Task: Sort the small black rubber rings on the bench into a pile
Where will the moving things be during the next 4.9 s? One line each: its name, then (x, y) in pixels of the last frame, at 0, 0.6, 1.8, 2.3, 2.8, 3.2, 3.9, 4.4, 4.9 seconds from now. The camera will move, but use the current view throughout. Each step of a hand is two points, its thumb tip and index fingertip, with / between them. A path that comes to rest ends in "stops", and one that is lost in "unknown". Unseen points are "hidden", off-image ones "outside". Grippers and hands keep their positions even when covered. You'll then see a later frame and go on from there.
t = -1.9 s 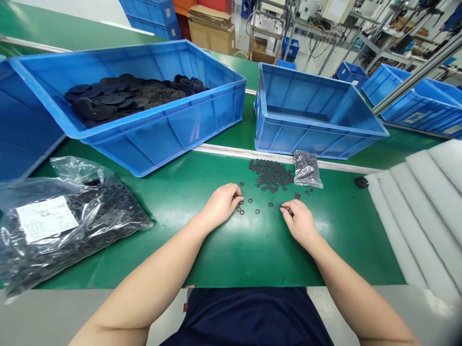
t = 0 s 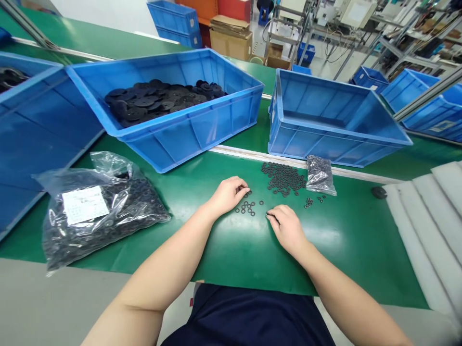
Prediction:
small black rubber ring: (268, 214) (273, 210) (291, 214) stops
bunch of small black rubber rings: (245, 207) (248, 204) (254, 205) (259, 208) (256, 206) (262, 206) (257, 206) stops
left hand: (248, 189)/(247, 191) (255, 207)/(252, 205) (258, 199)/(256, 198) (258, 201)/(257, 199) (257, 210)/(255, 202) (263, 206)/(265, 207) (257, 209)/(254, 206) (255, 204)/(250, 203) (253, 198)/(250, 202)
right hand: (270, 216)/(267, 217) (273, 212)/(273, 212) (332, 198)/(332, 197) (328, 198)/(325, 195) (319, 196)/(317, 197) (304, 204)/(301, 205) (272, 209)/(270, 212) (268, 207)/(266, 209) (266, 209)/(262, 205)

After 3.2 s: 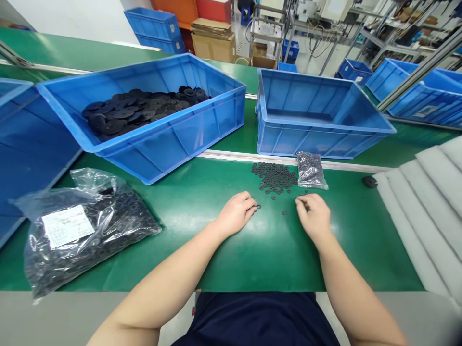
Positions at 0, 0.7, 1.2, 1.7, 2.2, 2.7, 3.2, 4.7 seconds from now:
left hand: (255, 207)/(257, 208) (250, 210)/(247, 208) (247, 206)/(242, 206) (245, 201)/(242, 205) (247, 200)/(243, 204) (247, 201)/(246, 199) stops
right hand: (296, 201)/(294, 202) (265, 209)/(264, 212) (261, 208)/(259, 210) (260, 210)/(255, 206) (268, 199)/(269, 197) (307, 191)/(303, 191) (310, 196)/(306, 195) (251, 212)/(248, 205)

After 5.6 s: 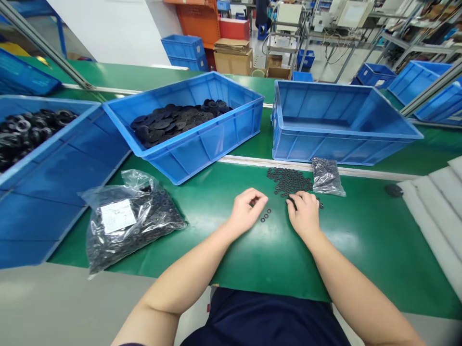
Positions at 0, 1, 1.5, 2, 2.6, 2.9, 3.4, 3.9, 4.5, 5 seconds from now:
small black rubber ring: (299, 217) (299, 217) (299, 217) (299, 217) (299, 217) (299, 217) (299, 217) (299, 217) (286, 223) (285, 223)
bunch of small black rubber rings: (261, 210) (257, 213) (257, 213) (257, 213) (257, 213) (257, 213) (257, 213) (264, 194) (261, 197) (260, 199)
right hand: (289, 201)/(288, 197) (302, 198)/(302, 195) (332, 204)/(342, 203) (328, 200)/(328, 206) (328, 208)/(325, 202) (314, 210)/(316, 197) (317, 203)/(314, 203) (321, 200)/(317, 198) (289, 228)/(283, 226) (290, 225)/(287, 225)

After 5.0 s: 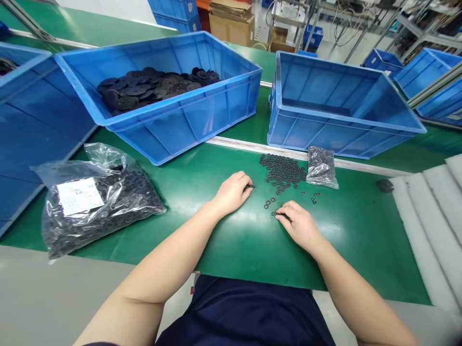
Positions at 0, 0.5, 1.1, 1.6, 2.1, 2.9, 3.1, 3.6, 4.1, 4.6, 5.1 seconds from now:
small black rubber ring: (274, 213) (275, 212) (273, 211) (264, 209) (263, 211) (263, 211) (263, 211) (270, 208) (264, 210) stops
left hand: (249, 188)/(251, 187) (251, 190)/(251, 189) (251, 190)/(253, 188) (250, 190)/(252, 188) (251, 191)/(251, 189) (250, 191)/(251, 190) (252, 194)/(254, 185) (269, 213)/(262, 213) (242, 178)/(241, 180) (251, 193)/(251, 186) (254, 195)/(253, 193)
right hand: (279, 215)/(276, 215) (274, 200)/(271, 201) (275, 216)/(271, 215) (271, 207)/(265, 205) (294, 199)/(292, 191) (270, 210)/(266, 211) (269, 213)/(267, 211) (274, 208)/(270, 207) (266, 213)/(262, 212) (266, 215)/(263, 213) (265, 213)/(264, 209)

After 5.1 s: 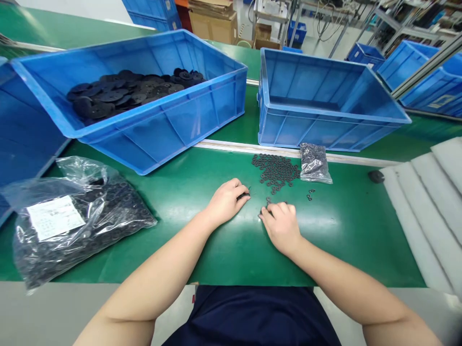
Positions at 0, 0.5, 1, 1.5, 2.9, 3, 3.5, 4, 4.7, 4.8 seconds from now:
bunch of small black rubber rings: (245, 195) (250, 203) (249, 203) (261, 207) (246, 202) (243, 205) (246, 204) (246, 202) (245, 206) (242, 209)
left hand: (249, 198)/(248, 196) (254, 206)/(254, 203) (254, 204)/(254, 203) (262, 208)/(265, 207) (244, 209)/(245, 206) (246, 208)/(245, 205) (248, 207)/(246, 211) (249, 202)/(252, 198) (248, 198)/(251, 197) (243, 193)/(246, 193)
right hand: (261, 216)/(261, 211) (280, 200)/(286, 200) (271, 188)/(275, 191) (304, 196)/(301, 197) (269, 208)/(267, 207) (265, 210)/(262, 210) (278, 202)/(275, 199) (290, 195)/(288, 197) (264, 204)/(264, 203) (258, 207)/(258, 206)

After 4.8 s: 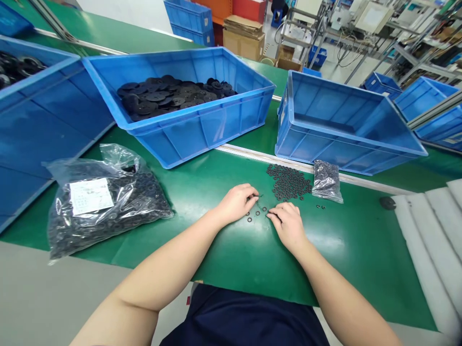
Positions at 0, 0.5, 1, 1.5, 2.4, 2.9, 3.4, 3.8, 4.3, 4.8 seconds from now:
bunch of small black rubber rings: (253, 213) (253, 213) (259, 208) (262, 209) (263, 213) (257, 216) (257, 216) (257, 216) (257, 216) (263, 215)
left hand: (257, 199)/(259, 199) (255, 197)/(256, 198) (265, 211)/(262, 206) (264, 210)/(264, 206) (264, 217)/(265, 216) (254, 199)/(253, 201) (255, 198)/(253, 200) (256, 199)/(253, 201) (257, 200)/(255, 200) (264, 219)/(265, 218)
right hand: (269, 214)/(268, 214) (268, 224)/(265, 213) (316, 206)/(316, 203) (309, 211)/(306, 211) (294, 212)/(289, 210) (291, 211)/(288, 211) (270, 213)/(267, 212) (269, 211)/(266, 210) (265, 216)/(263, 211) (310, 211)/(309, 211)

